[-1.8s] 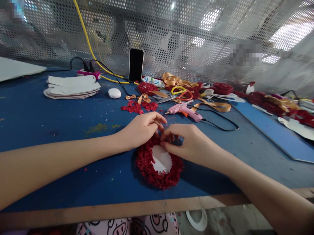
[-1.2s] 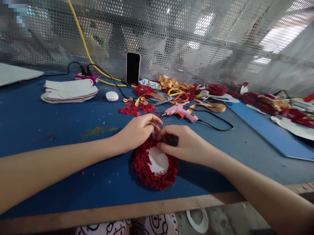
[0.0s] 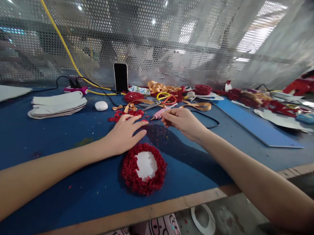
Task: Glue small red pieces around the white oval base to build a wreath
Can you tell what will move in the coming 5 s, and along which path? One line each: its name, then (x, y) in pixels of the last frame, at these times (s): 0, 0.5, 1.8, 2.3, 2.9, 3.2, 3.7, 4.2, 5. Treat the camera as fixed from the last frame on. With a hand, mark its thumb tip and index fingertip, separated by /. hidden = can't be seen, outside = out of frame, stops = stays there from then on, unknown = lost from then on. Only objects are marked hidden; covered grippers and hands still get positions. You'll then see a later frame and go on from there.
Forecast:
red wreath on white oval base: (144, 169) (144, 169) (144, 169) (144, 169) (144, 169) (144, 169) (144, 169) (144, 169) (131, 163)
small dark red fabric scrap: hidden hidden (152, 136) (151, 139) (151, 139) (151, 139) (150, 140) (155, 149) (164, 170)
left hand: (146, 131)/(147, 124) (143, 126)/(146, 120) (141, 134)/(147, 134) (147, 139)/(151, 135) (145, 132)/(146, 133) (141, 128)/(146, 121) (149, 138)/(151, 140) (145, 132)/(146, 131) (144, 138)/(151, 137)
right hand: (161, 114)/(162, 121) (168, 104)/(172, 117) (154, 134)/(151, 136) (153, 131)/(151, 129) (154, 125)/(154, 125) (156, 121)/(157, 124) (156, 120)/(156, 124) (156, 136)/(151, 137) (166, 119)/(173, 120)

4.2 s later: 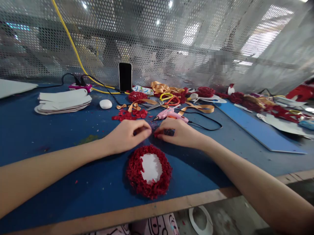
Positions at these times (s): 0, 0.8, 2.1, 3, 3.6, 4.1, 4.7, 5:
red wreath on white oval base: (149, 171) (136, 161) stops
small dark red fabric scrap: (158, 149) (168, 170) stops
left hand: (150, 131)/(150, 130) (148, 137)/(155, 137) (153, 141)/(156, 139) (153, 140)/(156, 139) (153, 140)/(156, 139) (153, 140)/(156, 139) (150, 127)/(152, 131) (147, 124)/(149, 130)
right hand: (160, 136)/(155, 137) (169, 119)/(176, 121) (172, 120)/(175, 118) (174, 118)/(174, 117) (175, 114)/(168, 109) (173, 115)/(175, 107) (161, 138)/(160, 139) (160, 137)/(161, 139)

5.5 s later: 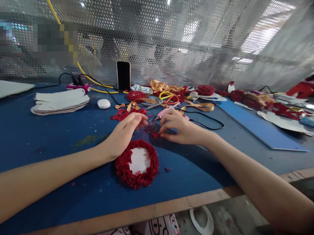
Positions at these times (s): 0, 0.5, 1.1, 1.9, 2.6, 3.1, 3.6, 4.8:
small red fabric petal: (156, 135) (156, 135) (159, 131) (152, 130) (152, 128) stops
left hand: (140, 115)/(147, 121) (132, 112)/(133, 117) (146, 124)/(146, 126) (150, 129)/(152, 134) (150, 128)/(149, 133) (150, 130)/(150, 135) (157, 135)/(154, 131) (156, 135)/(153, 129)
right hand: (162, 135)/(161, 136) (160, 136)/(160, 137) (161, 129)/(162, 131) (158, 130)/(157, 131) (157, 129)/(155, 129) (156, 130)/(154, 129) (157, 127)/(157, 128) (158, 129)/(160, 130)

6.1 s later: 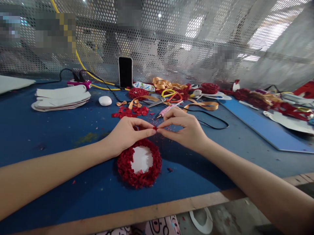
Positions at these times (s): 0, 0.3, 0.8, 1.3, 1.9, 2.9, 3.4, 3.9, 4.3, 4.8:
small red fabric petal: (155, 129) (156, 134) (156, 134) (155, 135) (156, 131) (153, 130) (153, 129) (152, 127) (155, 126) (150, 121)
left hand: (158, 133)/(155, 131) (159, 141)/(156, 139) (157, 139)/(155, 140) (156, 132)/(155, 138) (158, 135)/(154, 135) (154, 131)/(152, 134) (153, 133)/(150, 131) (152, 131)/(150, 130) (155, 131)/(152, 129) (154, 122)/(149, 123)
right hand: (159, 129)/(158, 130) (159, 139)/(151, 131) (160, 137)/(157, 136) (160, 131)/(160, 133) (158, 133)/(157, 130) (165, 122)/(160, 123) (164, 121)/(160, 122) (164, 119)/(160, 121) (166, 113)/(162, 116) (172, 97)/(174, 110)

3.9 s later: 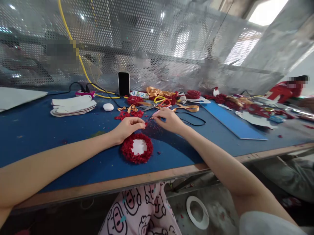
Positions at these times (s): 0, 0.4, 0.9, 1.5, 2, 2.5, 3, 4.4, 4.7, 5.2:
small red fabric petal: (146, 124) (149, 124) (145, 120) (142, 120) (142, 121) (142, 121) (143, 121) (144, 118) stops
left hand: (146, 126)/(145, 126) (149, 126)/(146, 126) (147, 121)/(144, 122) (145, 121)/(142, 120) (144, 123)/(141, 120) (146, 123)/(142, 121) (146, 124)/(142, 122) (146, 121)/(143, 120) stops
right hand: (156, 119)/(152, 121) (157, 115)/(154, 117) (160, 102)/(162, 112) (166, 105)/(171, 114) (167, 104)/(172, 115) (167, 104)/(172, 114) (166, 104)/(170, 114) (157, 111)/(160, 115) (149, 116)/(149, 115) (146, 118)/(144, 116)

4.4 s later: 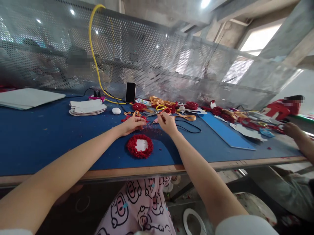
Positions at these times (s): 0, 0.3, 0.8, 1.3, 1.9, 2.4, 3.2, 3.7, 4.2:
right hand: (158, 117)/(160, 121) (151, 121)/(151, 120) (149, 122)/(147, 121) (148, 122)/(146, 120) (149, 124)/(147, 124) (149, 122)/(148, 121) (150, 122)/(148, 121) (155, 117)/(156, 118) (164, 123)/(164, 121)

